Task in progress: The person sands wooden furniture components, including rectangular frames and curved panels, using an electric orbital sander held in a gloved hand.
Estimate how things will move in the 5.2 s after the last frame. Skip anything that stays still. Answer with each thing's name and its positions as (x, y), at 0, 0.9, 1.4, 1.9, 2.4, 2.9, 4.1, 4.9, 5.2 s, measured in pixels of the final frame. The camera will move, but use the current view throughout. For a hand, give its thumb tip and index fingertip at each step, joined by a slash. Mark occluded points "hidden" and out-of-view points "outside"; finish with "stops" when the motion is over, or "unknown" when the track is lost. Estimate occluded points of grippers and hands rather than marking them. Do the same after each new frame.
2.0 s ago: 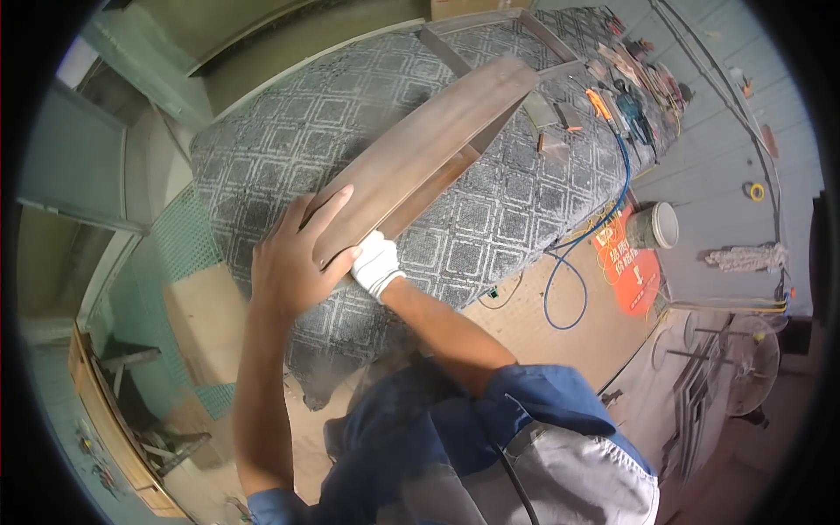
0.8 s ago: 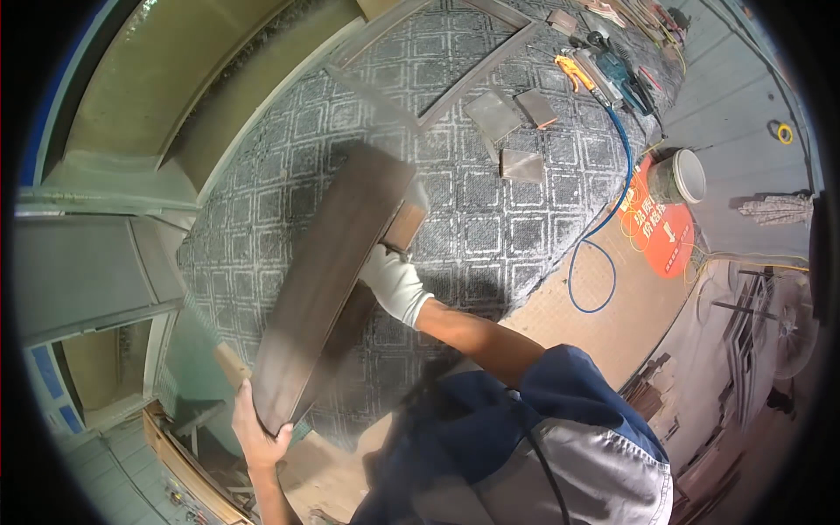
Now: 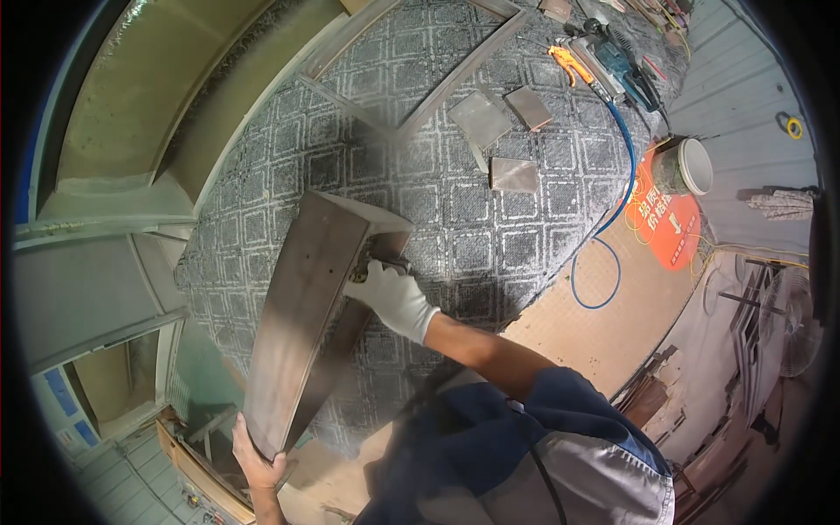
rectangular wooden frame with curved side: (312, 315) (323, 315) (308, 348) (306, 349) (311, 337) (303, 323) (316, 316) (347, 342) (342, 330)
green and black orbital sander: (374, 262) (364, 298) (339, 381) (428, 289) (595, 200) (580, 137) stops
gray and yellow sanding sponge: (480, 119) (480, 119) (480, 119) (480, 119) (480, 119) (480, 119) (480, 119) (395, 311) (332, 264)
left hand: (287, 452)/(236, 417) (291, 446)/(244, 409) (295, 432)/(246, 396) (297, 430)/(247, 400) (316, 404)/(268, 379) (228, 363)/(216, 327) (403, 334)/(396, 325) (426, 382)/(410, 380) (427, 372)/(409, 372)
right hand: (373, 286)/(349, 280) (357, 311)/(352, 303) (338, 373)/(332, 365) (434, 294)/(435, 256) (593, 206)/(614, 177) (584, 157)/(594, 119) (499, 218)/(500, 186) (399, 309)/(404, 281) (351, 278)/(359, 233)

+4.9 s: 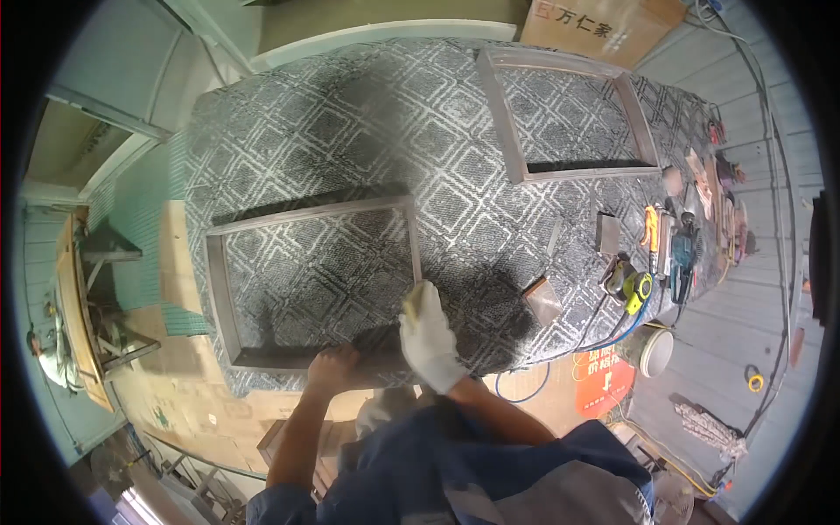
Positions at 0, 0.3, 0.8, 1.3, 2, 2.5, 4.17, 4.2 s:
rectangular wooden frame with curved side: (318, 286) (324, 273) (323, 279) (330, 283) (329, 276) stops
gray and yellow sanding sponge: (415, 304) (397, 222) (392, 230) (423, 285) (462, 369) (438, 351) (427, 164) (418, 165)
left hand: (365, 373)/(351, 362) (374, 366)/(358, 354) (373, 368)/(358, 355) (377, 373)/(362, 359) (378, 363)/(358, 348) (377, 357)/(355, 343) (279, 314)/(258, 287) (250, 300)/(228, 277)
right hand: (410, 302)/(429, 281) (390, 243)/(436, 215) (402, 237)/(421, 199) (442, 308)/(424, 298) (472, 381)/(465, 357) (432, 333)/(440, 329) (412, 168)/(412, 146) (408, 173)/(404, 150)

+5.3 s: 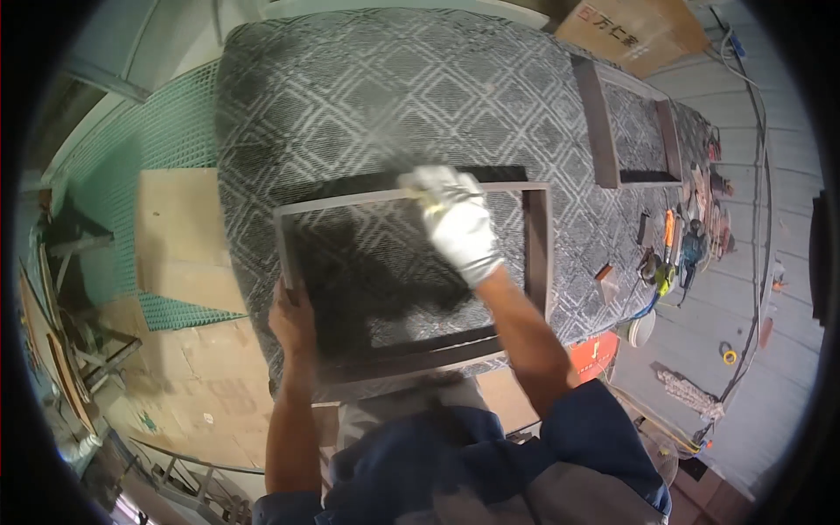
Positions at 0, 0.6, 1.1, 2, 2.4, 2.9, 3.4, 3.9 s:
rectangular wooden frame with curved side: (417, 282) (429, 295) (433, 290) (436, 289) (442, 289) (437, 281) stops
gray and yellow sanding sponge: (427, 190) (524, 183) (327, 260) (319, 238) (503, 191) (331, 338) (350, 375) (316, 318)
left hand: (300, 282)/(289, 277) (316, 308)/(303, 306) (318, 317)/(306, 315) (336, 301)/(323, 290) (325, 305)/(312, 297) (431, 387)/(418, 369) (461, 365)/(452, 349) (363, 382)/(341, 371)
right hand: (427, 197)/(415, 182) (508, 193)/(537, 170) (339, 277)/(309, 243) (328, 255)/(301, 226) (484, 208)/(488, 183) (334, 371)/(305, 353) (362, 395)/(348, 387) (319, 334)/(308, 295)

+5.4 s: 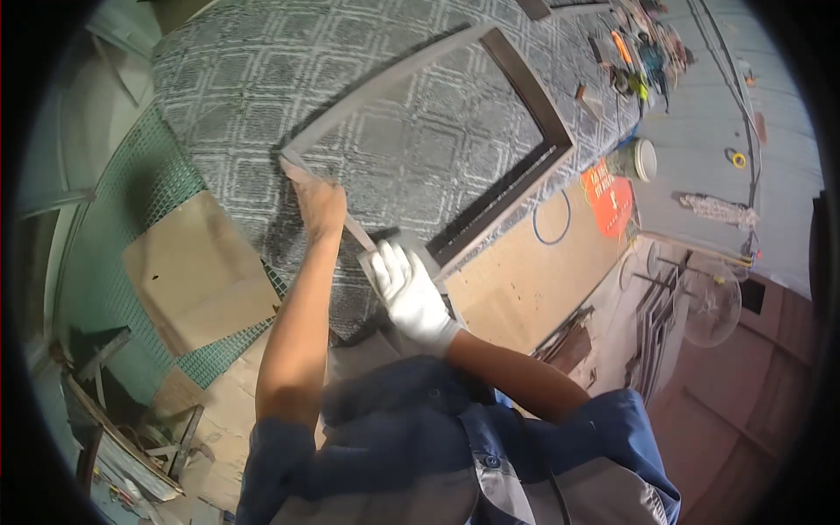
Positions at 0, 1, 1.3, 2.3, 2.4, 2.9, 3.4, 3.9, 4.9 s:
rectangular wooden frame with curved side: (430, 147) (433, 155) (429, 150) (432, 147) (425, 144) (418, 150) (419, 150) (438, 142) (483, 181)
gray and yellow sanding sponge: (394, 266) (555, 165) (429, 258) (403, 295) (428, 264) (572, 171) (461, 250) (588, 171) (500, 106)
left hand: (332, 176)/(282, 161) (316, 204)/(283, 187) (304, 197)/(275, 178) (328, 187)/(289, 167) (321, 191)/(279, 177) (303, 205)/(268, 188) (306, 204)/(274, 190) (491, 223)/(478, 198) (531, 143)/(508, 152)
right hand: (392, 286)/(382, 254) (552, 173)/(545, 156) (425, 289)/(419, 259) (388, 312)/(422, 285) (412, 275)/(450, 255) (584, 166)/(577, 158) (451, 246)/(448, 247) (594, 154)/(588, 155) (497, 89)/(481, 102)

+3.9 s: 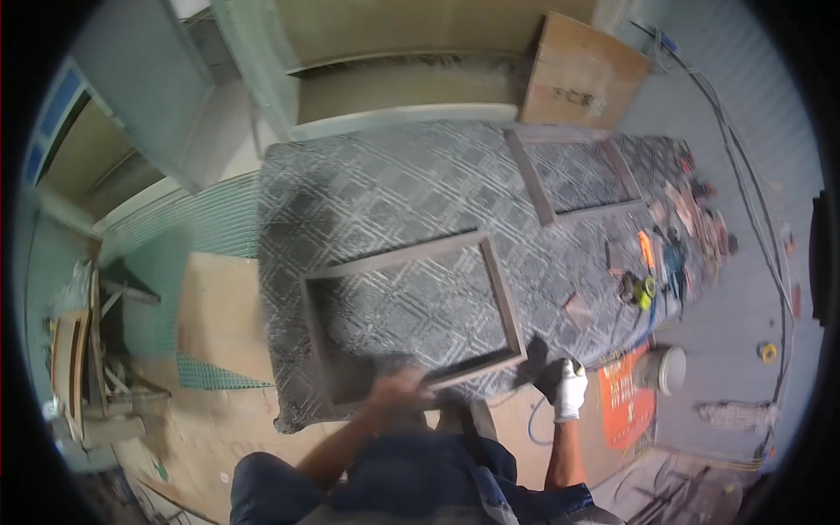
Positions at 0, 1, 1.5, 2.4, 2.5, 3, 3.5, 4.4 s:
rectangular wooden frame with curved side: (411, 315) (406, 352) (471, 340) (440, 324) (452, 309) (451, 337) (454, 313) (431, 311)
gray and yellow sanding sponge: (556, 377) (489, 302) (493, 296) (509, 296) (410, 332) (587, 280) (356, 395) (350, 368)
left hand: (428, 392)/(425, 369) (419, 332)/(403, 334) (478, 305)/(464, 319) (311, 340)/(288, 316) (243, 367)/(280, 336) (329, 349)/(334, 322) (345, 331)/(346, 325) (339, 330)/(328, 319)
right hand: (567, 361)/(563, 361) (488, 286)/(476, 294) (504, 306)/(493, 295) (497, 326)/(507, 271) (391, 387)/(399, 321) (587, 292)/(595, 267) (348, 403)/(349, 375) (350, 378)/(332, 348)

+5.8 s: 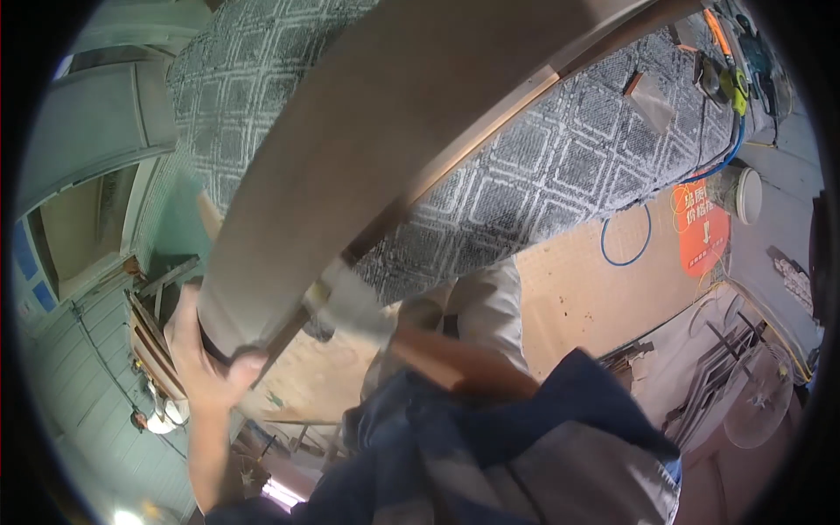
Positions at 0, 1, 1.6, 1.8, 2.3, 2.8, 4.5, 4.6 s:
rectangular wooden frame with curved side: (394, 144) (287, 224) (319, 194) (372, 161) (492, 78) (493, 52) (290, 42) (313, 38)
gray and yellow sanding sponge: (319, 302) (413, 215) (460, 167) (476, 150) (516, 112) (496, 128) outside (522, 10)
left hand: (271, 359)/(208, 287) (277, 274)/(233, 261) (291, 292)/(241, 273) (310, 315)/(251, 274) (345, 281)/(258, 194) (443, 159)/(345, 105) (178, 277)/(149, 253) (183, 274)/(152, 242)
right hand: (302, 293)/(296, 248) (378, 244)/(364, 223) (418, 198)/(426, 185) (493, 114)/(492, 102) (520, 109)/(516, 79) (505, 117)/(501, 85) outside outside

